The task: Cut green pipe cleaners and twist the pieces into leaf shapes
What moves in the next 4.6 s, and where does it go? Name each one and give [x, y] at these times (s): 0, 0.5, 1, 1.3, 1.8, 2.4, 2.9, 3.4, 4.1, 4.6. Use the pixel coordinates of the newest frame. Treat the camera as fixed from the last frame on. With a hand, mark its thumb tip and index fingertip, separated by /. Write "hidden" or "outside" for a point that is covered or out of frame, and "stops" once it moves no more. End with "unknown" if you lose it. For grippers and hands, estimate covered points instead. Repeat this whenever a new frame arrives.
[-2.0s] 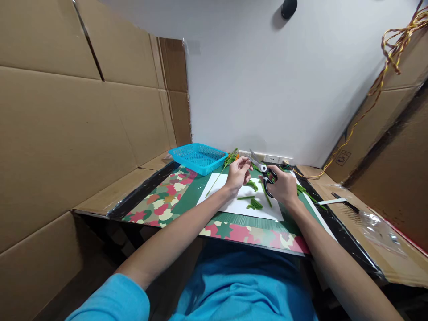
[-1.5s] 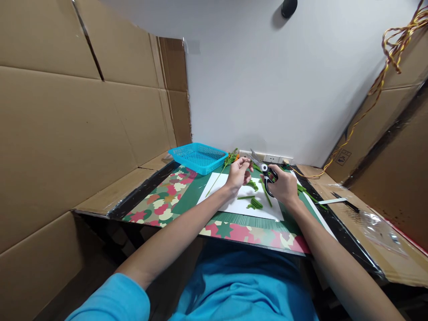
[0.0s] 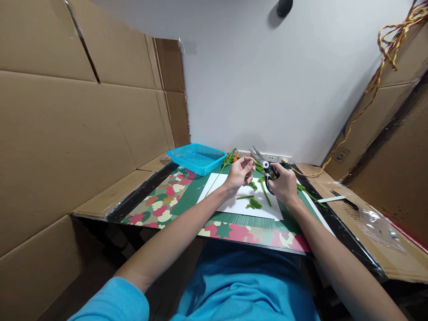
black and white scissors: [265, 165] [266, 165] [264, 167] [264, 168] [268, 164] [295, 160] [301, 164] stops
short green pipe cleaner piece: [254, 161] [255, 163] [256, 163] [254, 163] [253, 163] [270, 177] [275, 177] stops
left hand: [257, 160]/[254, 163] [258, 162]/[256, 163] [258, 162]/[257, 162] [256, 161]/[254, 163] [256, 161]/[253, 164] [272, 177]/[266, 177] [276, 178]/[269, 180] stops
right hand: [269, 176]/[267, 166] [269, 176]/[268, 165] [268, 178]/[266, 169] [271, 180]/[267, 171] [262, 172]/[266, 167] [286, 162]/[280, 158] [289, 168]/[284, 163] stops

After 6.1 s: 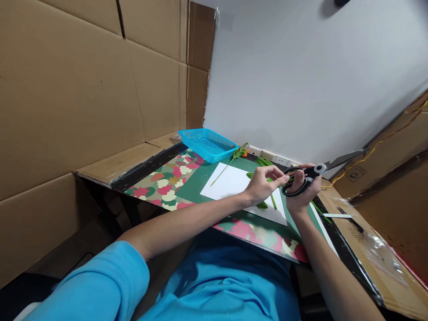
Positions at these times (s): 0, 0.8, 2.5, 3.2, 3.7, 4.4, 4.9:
black and white scissors: [319, 169] [311, 165] [301, 161] stops
short green pipe cleaner piece: [290, 178] [288, 177] [283, 178] [283, 176] [284, 177] [281, 176] [281, 175]
left hand: [295, 178]/[286, 181] [290, 175]/[283, 176] [286, 181]/[283, 180] [285, 178]/[279, 180] [286, 178]/[280, 180] [283, 174]/[276, 177] [282, 173]/[274, 179]
right hand: [300, 169]/[301, 168] [304, 169]/[293, 166] [296, 166]/[285, 167] [290, 167]/[286, 165] stops

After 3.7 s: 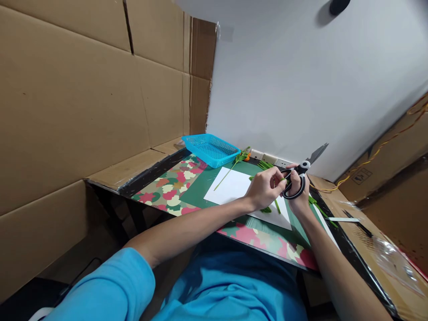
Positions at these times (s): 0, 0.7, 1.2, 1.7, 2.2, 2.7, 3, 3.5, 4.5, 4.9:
black and white scissors: [305, 166] [305, 166] [304, 166] [295, 165] [284, 167] [279, 168] [268, 181] [263, 183] [268, 185] [275, 185]
left hand: [289, 181]/[283, 184] [286, 178]/[279, 180] [285, 177]/[277, 182] [276, 168]/[270, 175] [266, 156]/[263, 164] [254, 153]/[250, 161] [254, 161]/[250, 168] [257, 167]/[253, 174] [257, 164]/[254, 170] [254, 160]/[251, 166]
right hand: [294, 170]/[287, 169] [291, 170]/[286, 169] [292, 169]/[286, 169] [285, 169]/[282, 170] [276, 174]/[278, 169] [276, 179]/[277, 168] [273, 189]/[270, 180] [272, 194]/[264, 183] [269, 191]/[263, 178] [272, 187]/[267, 180]

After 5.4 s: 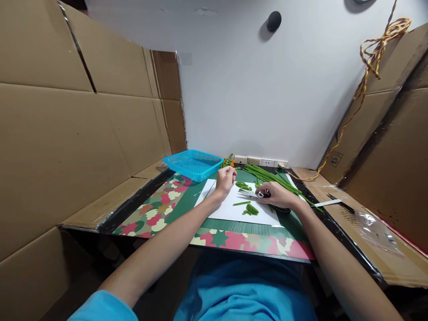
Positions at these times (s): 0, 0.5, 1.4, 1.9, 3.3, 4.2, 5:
left hand: [235, 167]/[234, 174] [243, 173]/[242, 180] [252, 180]/[251, 187] [256, 181]/[251, 188] [255, 179]/[252, 185] [253, 176]/[249, 183] [257, 180]/[251, 185]
right hand: [258, 200]/[255, 196] [257, 203]/[256, 199] [255, 182]/[257, 186] [256, 182]/[255, 187] [255, 180]/[255, 181] [255, 178]/[255, 176] [256, 181]/[258, 184]

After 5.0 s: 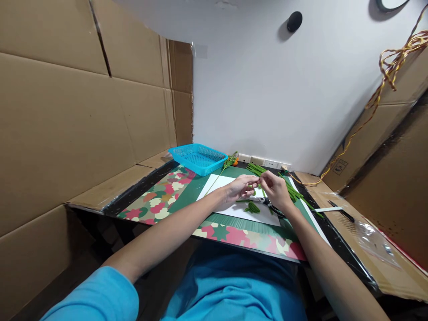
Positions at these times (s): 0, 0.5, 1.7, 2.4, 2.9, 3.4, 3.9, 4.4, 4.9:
left hand: [261, 179]/[254, 184] [262, 178]/[256, 182] [257, 185]/[259, 188] [257, 176]/[256, 178] [260, 178]/[258, 181] [257, 183]/[254, 188] [255, 185]/[251, 189] [254, 184]/[252, 189] [258, 180]/[253, 187]

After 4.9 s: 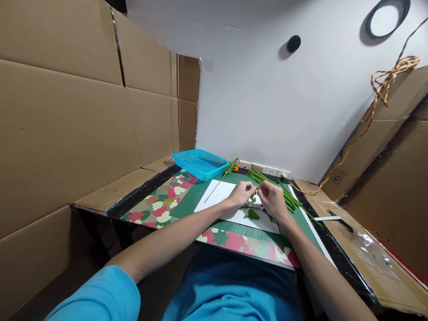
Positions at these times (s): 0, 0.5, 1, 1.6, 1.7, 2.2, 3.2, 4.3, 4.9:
left hand: [259, 187]/[254, 194] [256, 187]/[255, 193] [256, 189]/[255, 191] [260, 184]/[257, 189] [261, 184]/[257, 189] [261, 184]/[257, 189] [261, 184]/[256, 185] [259, 188]/[261, 184] [253, 178]/[253, 179]

